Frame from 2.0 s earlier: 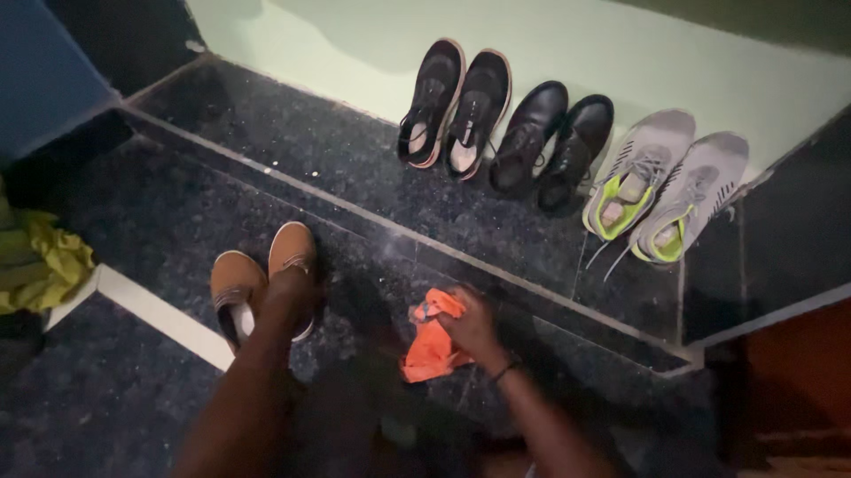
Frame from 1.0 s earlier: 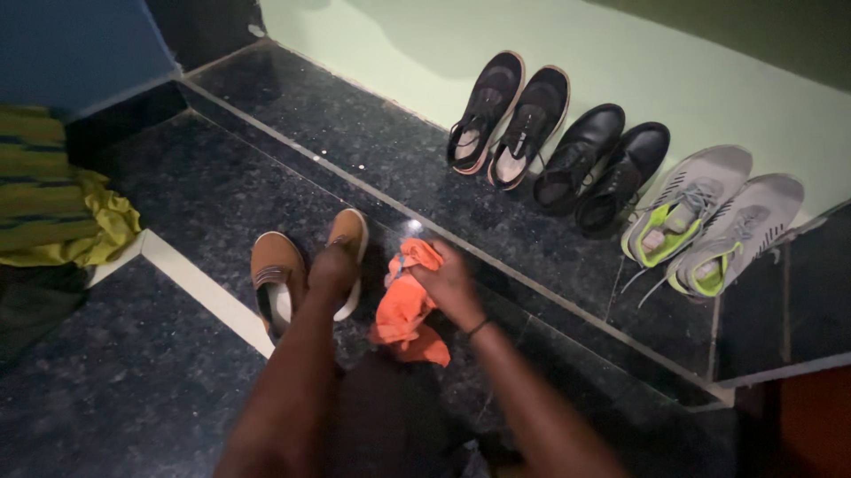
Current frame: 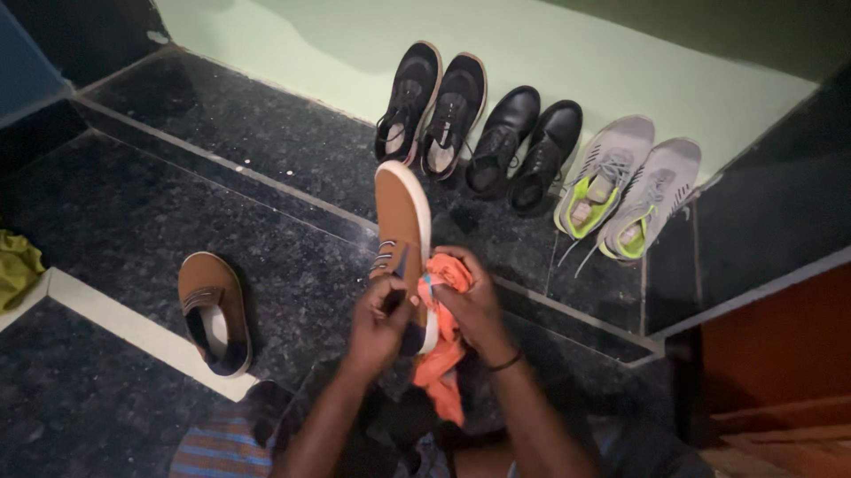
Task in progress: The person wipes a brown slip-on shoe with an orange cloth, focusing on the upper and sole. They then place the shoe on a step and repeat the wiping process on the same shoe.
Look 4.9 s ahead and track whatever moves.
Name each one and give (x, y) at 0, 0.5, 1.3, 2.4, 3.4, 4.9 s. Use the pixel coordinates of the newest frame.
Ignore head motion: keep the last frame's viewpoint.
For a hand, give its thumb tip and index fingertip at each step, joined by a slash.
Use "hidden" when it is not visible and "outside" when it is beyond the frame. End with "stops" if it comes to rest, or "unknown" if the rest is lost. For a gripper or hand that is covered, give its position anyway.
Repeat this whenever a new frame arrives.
brown slip-on shoe: (404, 252) (429, 267) (425, 263) (370, 302) (390, 317) (364, 261)
orange cloth: (443, 325) (453, 333) (448, 334) (421, 298) (443, 328) (393, 327)
left hand: (416, 298)/(413, 294) (432, 335)/(431, 320) (393, 301)/(406, 293) (403, 338)/(417, 310) (450, 385)/(433, 310) (267, 274)/(353, 249)
right hand: (438, 286)/(438, 255) (471, 267)/(461, 254) (466, 264)/(456, 255) (394, 329)/(392, 285) (456, 295)/(447, 262) (379, 318)/(383, 283)

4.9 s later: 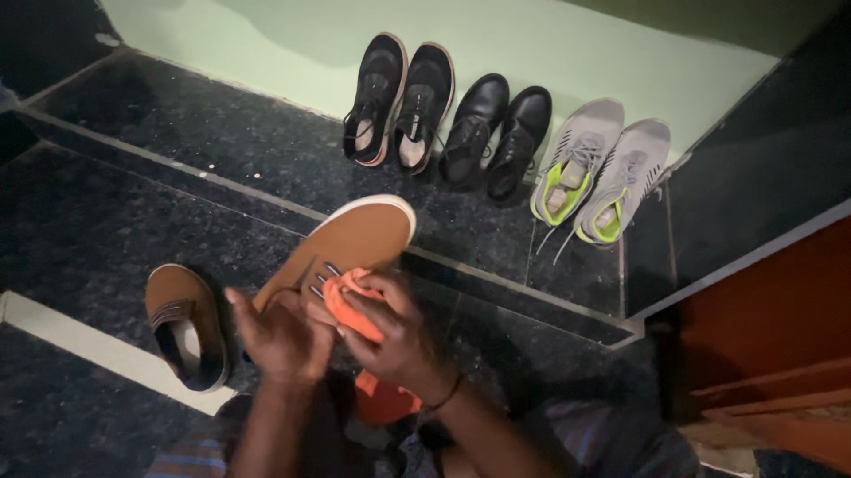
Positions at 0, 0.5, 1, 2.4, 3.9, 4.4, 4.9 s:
brown slip-on shoe: (332, 266) (361, 282) (345, 276) (354, 334) (335, 274) (356, 279) (349, 267)
orange cloth: (366, 332) (418, 337) (377, 342) (380, 325) (388, 334) (412, 335) (381, 341)
left hand: (227, 286)/(321, 254) (272, 286)/(348, 254) (267, 283)/(337, 254) (421, 366)/(393, 285) (307, 297)/(333, 276) (312, 289)/(352, 259) (325, 286)/(344, 278)
right hand: (351, 323)/(352, 288) (458, 248)/(460, 227) (367, 314)/(352, 293) (377, 318)/(361, 301) (381, 306)/(366, 279) (437, 268)/(435, 239) (371, 317)/(354, 295)

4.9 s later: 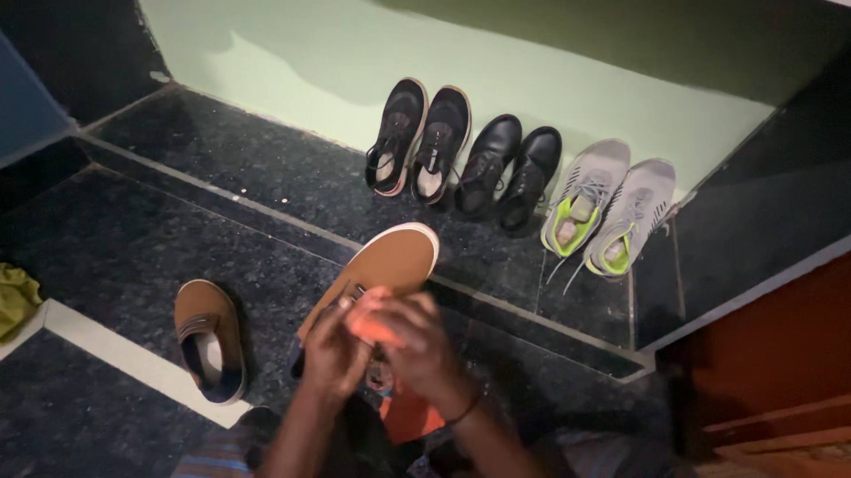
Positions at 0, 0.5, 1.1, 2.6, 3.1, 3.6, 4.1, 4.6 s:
brown slip-on shoe: (368, 285) (375, 306) (367, 296) (355, 269) (411, 303) (371, 283) (336, 281) (429, 326)
orange cloth: (396, 356) (431, 356) (403, 371) (396, 369) (437, 284) (394, 365) (387, 377) (447, 315)
left hand: (345, 302)/(363, 296) (378, 327)/(382, 302) (359, 313)/(369, 280) (329, 287)/(351, 293) (374, 304)/(405, 300) (330, 286)/(373, 278) (316, 287)/(326, 267) (397, 321)/(426, 318)
right hand: (387, 333)/(374, 310) (452, 294)/(449, 263) (412, 309)/(424, 282) (389, 329)/(388, 305) (438, 220)/(436, 200) (389, 343)/(381, 328) (384, 361)/(376, 346) (452, 304)/(447, 282)

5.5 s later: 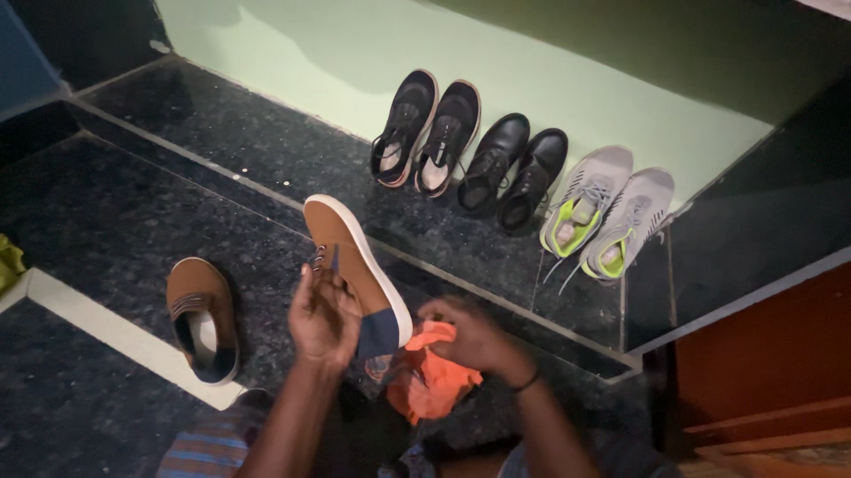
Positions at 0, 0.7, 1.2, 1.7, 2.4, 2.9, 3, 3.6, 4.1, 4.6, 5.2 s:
brown slip-on shoe: (358, 276) (383, 289) (373, 311) (378, 325) (363, 290) (404, 319) (412, 317) (368, 289) (400, 316) (364, 287) (395, 302)
orange cloth: (431, 374) (437, 362) (442, 325) (435, 349) (399, 347) (428, 342) (431, 343) (405, 361) (433, 326) (413, 375) (430, 338)
left hand: (305, 270)/(339, 250) (399, 298)/(401, 286) (415, 312)/(408, 305) (432, 350)/(438, 301) (307, 282)/(328, 267) (369, 303)/(398, 293) (389, 315)/(415, 296) (278, 275)/(330, 273) (347, 299)/(386, 283) (269, 279)/(334, 255) (380, 292)/(394, 288)
right hand: (428, 354)/(415, 321) (427, 321)/(420, 300) (450, 294)/(454, 266) (435, 299)/(427, 269) (405, 336)/(395, 316) (448, 299)/(440, 276) (449, 295)/(440, 275) (401, 342)/(392, 328) (441, 306)/(438, 285) (404, 344)/(400, 326) (442, 301)/(445, 281)

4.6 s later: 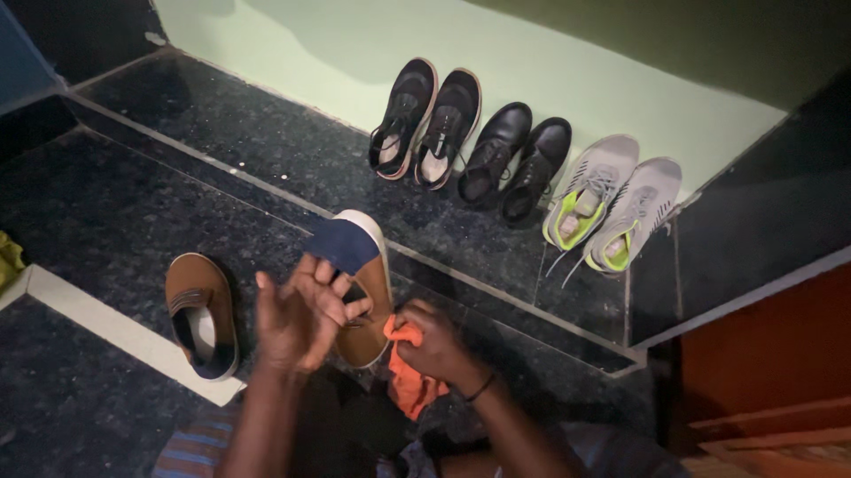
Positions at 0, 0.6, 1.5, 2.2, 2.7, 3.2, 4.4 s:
brown slip-on shoe: (356, 285) (391, 298) (373, 321) (386, 346) (429, 297) (413, 277) (391, 310)
orange cloth: (411, 372) (427, 335) (421, 361) (424, 371) (428, 363) (434, 354) (464, 313)
left hand: (257, 279)/(326, 252) (375, 289)/(390, 284) (348, 330)/(363, 304) (355, 353)/(363, 330) (413, 333)/(406, 334) (381, 295)/(406, 274) (459, 381)/(440, 301)
right hand: (402, 341)/(398, 323) (440, 297)/(442, 277) (428, 316)/(424, 301) (423, 324)/(422, 280) (463, 306)/(457, 272) (452, 300)/(454, 263) (491, 275)/(492, 247)

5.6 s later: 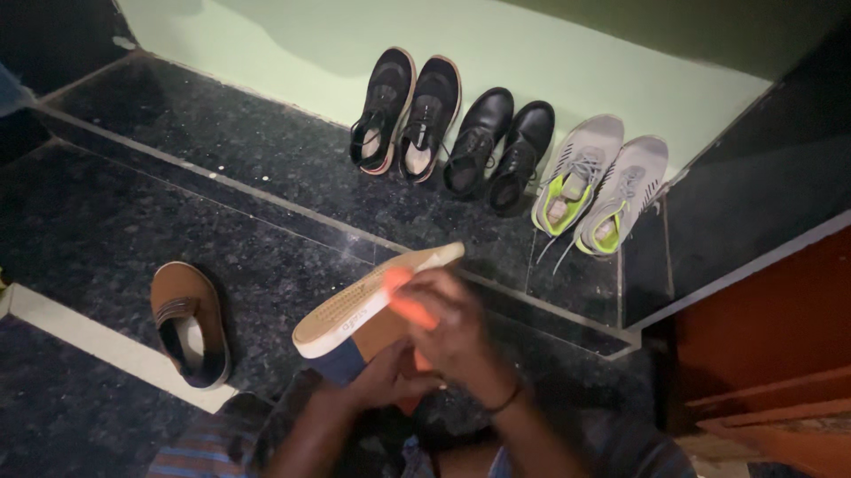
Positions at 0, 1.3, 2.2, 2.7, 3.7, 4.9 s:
brown slip-on shoe: (372, 316) (381, 287) (379, 280) (346, 265) (369, 287) (362, 295)
orange cloth: (414, 319) (432, 321) (425, 316) (384, 365) (441, 313) (431, 316)
left hand: (432, 384)/(424, 343) (362, 324)/(379, 299) (306, 300)/(353, 286) (268, 283)/(328, 262) (383, 314)/(389, 323) (362, 299)/(373, 288)
right hand: (414, 318)/(396, 294) (429, 282)/(437, 257) (429, 288)/(437, 262) (366, 357)/(365, 339) (467, 266)/(478, 242) (443, 271)/(454, 250)

